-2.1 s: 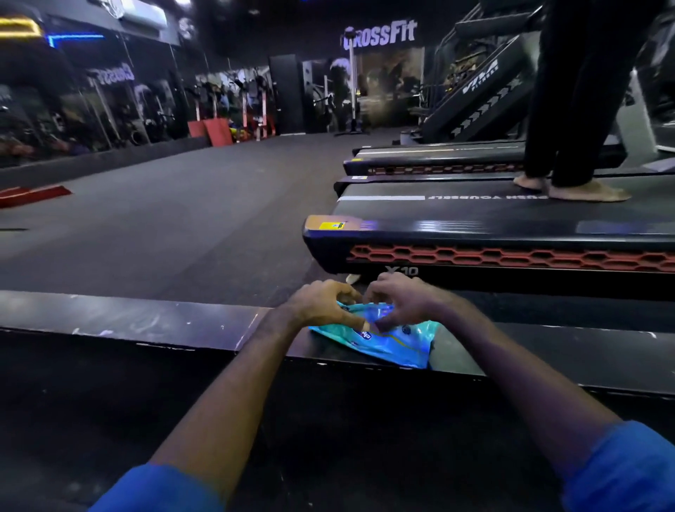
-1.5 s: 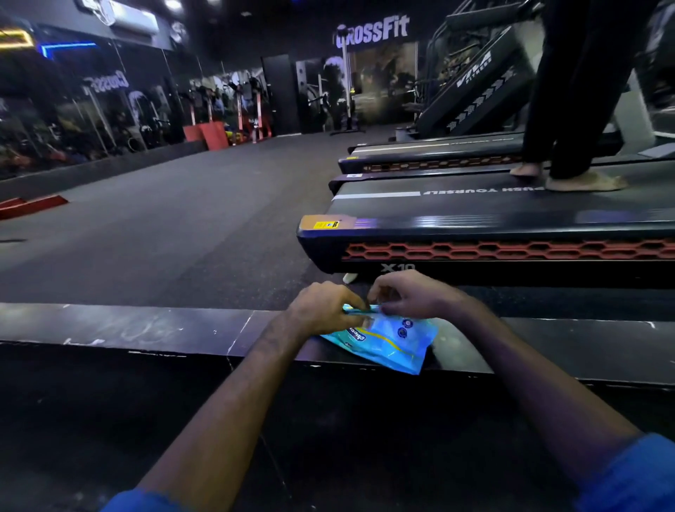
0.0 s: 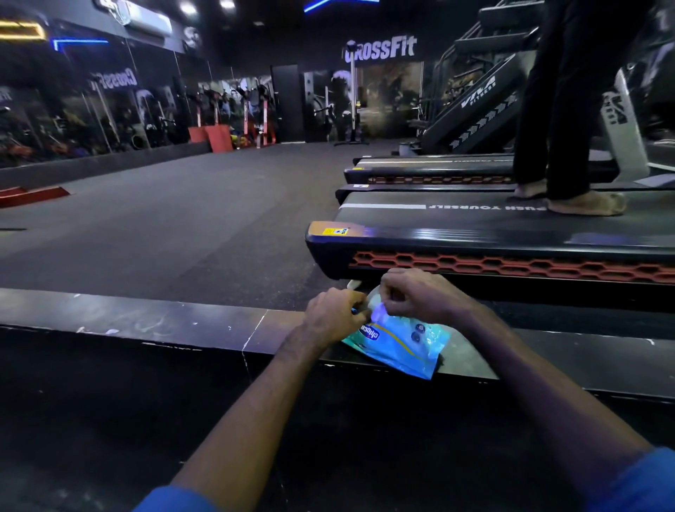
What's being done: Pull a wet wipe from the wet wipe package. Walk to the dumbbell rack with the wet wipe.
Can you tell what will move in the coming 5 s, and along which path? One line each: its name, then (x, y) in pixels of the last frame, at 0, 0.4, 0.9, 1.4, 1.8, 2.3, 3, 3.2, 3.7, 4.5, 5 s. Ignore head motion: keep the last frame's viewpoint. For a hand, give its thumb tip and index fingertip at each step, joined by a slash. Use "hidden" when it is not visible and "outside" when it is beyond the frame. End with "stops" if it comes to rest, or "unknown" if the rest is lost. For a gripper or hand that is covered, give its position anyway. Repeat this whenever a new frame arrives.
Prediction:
white wet wipe: (377, 303) (386, 287) (420, 266) (601, 346) hidden hidden hidden hidden hidden hidden hidden
left hand: (368, 314)/(362, 307) (375, 316)/(368, 297) (419, 255)/(421, 247) (577, 335)/(582, 264) unknown
right hand: (387, 305)/(393, 300) (397, 275)/(403, 277) (436, 257)/(441, 262) (629, 353)/(640, 318) unknown

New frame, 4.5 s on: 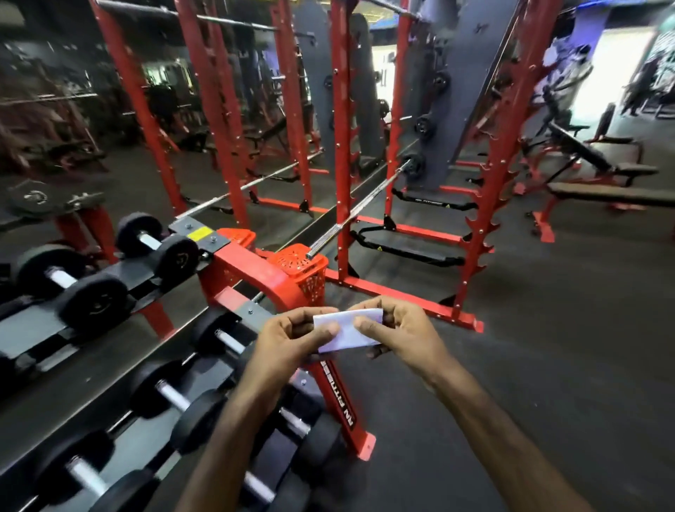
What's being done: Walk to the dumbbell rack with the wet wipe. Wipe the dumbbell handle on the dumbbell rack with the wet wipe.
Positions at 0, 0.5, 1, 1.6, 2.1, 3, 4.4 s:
white wet wipe: (348, 328) (337, 225) (319, 198) (276, 189) (198, 191) (164, 224) (153, 243)
left hand: (337, 328)/(334, 316) (331, 218)/(332, 218) (309, 193)/(312, 192) (272, 190)/(268, 187) (201, 196)/(193, 194) (162, 228)/(154, 223) (158, 245)/(154, 238)
right hand: (359, 322)/(355, 316) (348, 214)/(343, 217) (320, 189)/(315, 191) (273, 183)/(267, 172) (209, 196)/(204, 190) (166, 222)/(164, 220) (176, 240)/(156, 240)

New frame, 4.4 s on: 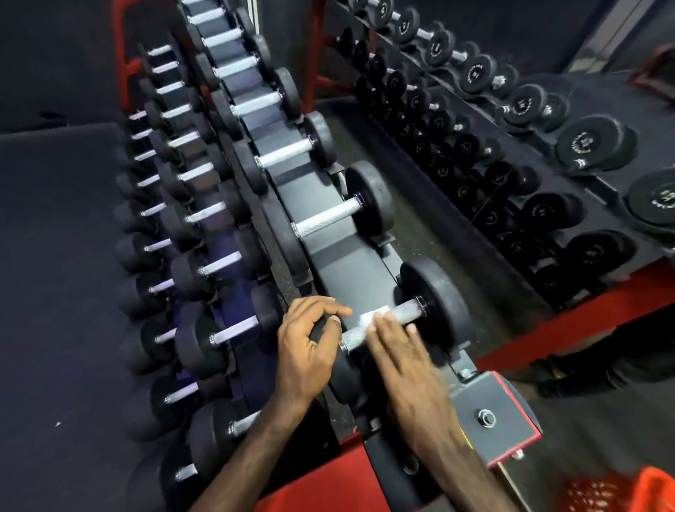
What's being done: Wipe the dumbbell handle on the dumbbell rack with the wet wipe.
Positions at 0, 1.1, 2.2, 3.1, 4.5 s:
white wet wipe: (373, 318) (375, 334) (388, 319) (395, 333) (386, 332)
right hand: (391, 367)/(378, 324) (373, 348)/(384, 340) (382, 342)/(388, 321) (399, 338)/(399, 326) (387, 330)/(394, 330)

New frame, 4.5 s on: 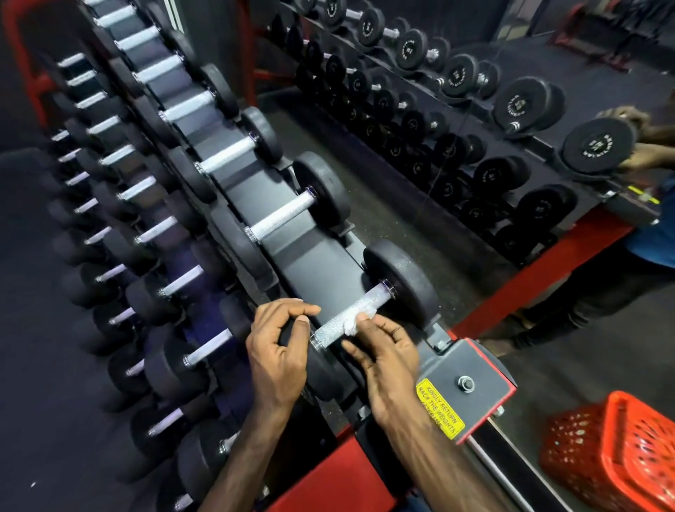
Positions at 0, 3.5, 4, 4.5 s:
white wet wipe: (360, 321) hidden (346, 321) (332, 325)

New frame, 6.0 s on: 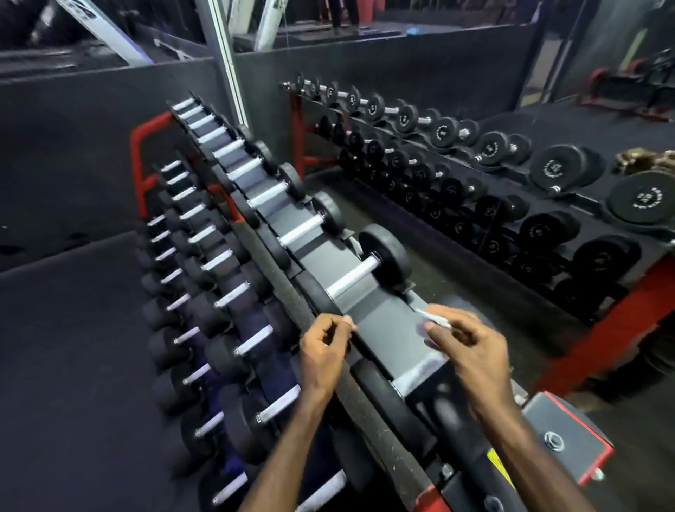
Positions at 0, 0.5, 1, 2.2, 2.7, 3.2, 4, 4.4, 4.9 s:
white wet wipe: (433, 319) (381, 290) (347, 271) (349, 287) (350, 287) (362, 264) (345, 270) (361, 275) (350, 277)
left hand: (348, 321)/(354, 328) (310, 272)/(316, 262) stops
right hand: (429, 328)/(427, 315) (348, 281)/(345, 280) (348, 302)/(340, 281) (348, 293)/(351, 288) (351, 290)/(354, 287) (364, 289)/(365, 271) (341, 276)/(346, 270) (365, 284)/(363, 274) (354, 274)/(356, 279)

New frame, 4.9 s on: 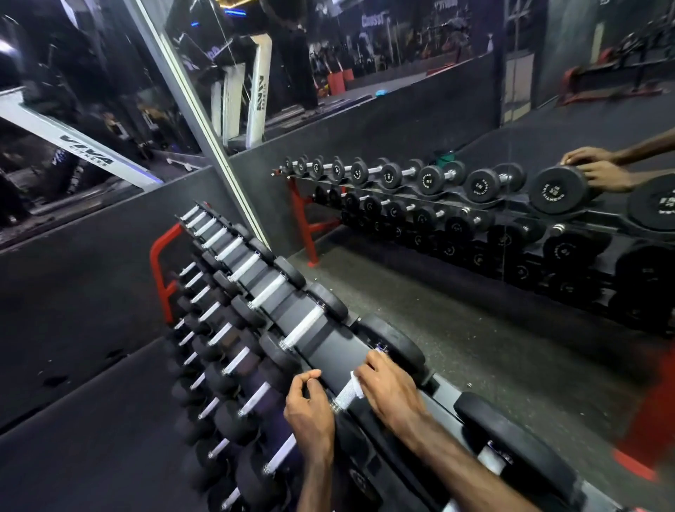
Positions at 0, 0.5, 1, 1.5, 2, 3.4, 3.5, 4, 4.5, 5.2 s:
white wet wipe: (358, 383) hidden hidden hidden hidden (380, 403) (368, 393) (369, 390) (367, 397) (318, 380)
left hand: (312, 386)/(322, 375) (310, 383)/(320, 373) (309, 383)/(317, 371) (310, 384)/(318, 372) (308, 382)/(316, 372) (312, 386)/(324, 377) (312, 386)/(323, 375) (308, 386)/(323, 375) (309, 387)/(324, 377) (288, 368)/(292, 361)
right hand: (361, 378)/(365, 383) (365, 406)/(355, 395) (352, 396)/(346, 382) (358, 390)/(350, 372) (354, 398)/(346, 384) (378, 409)/(371, 398) (371, 407)/(360, 389) (374, 395)/(365, 379) (367, 396)/(364, 392) (319, 379)/(314, 366)

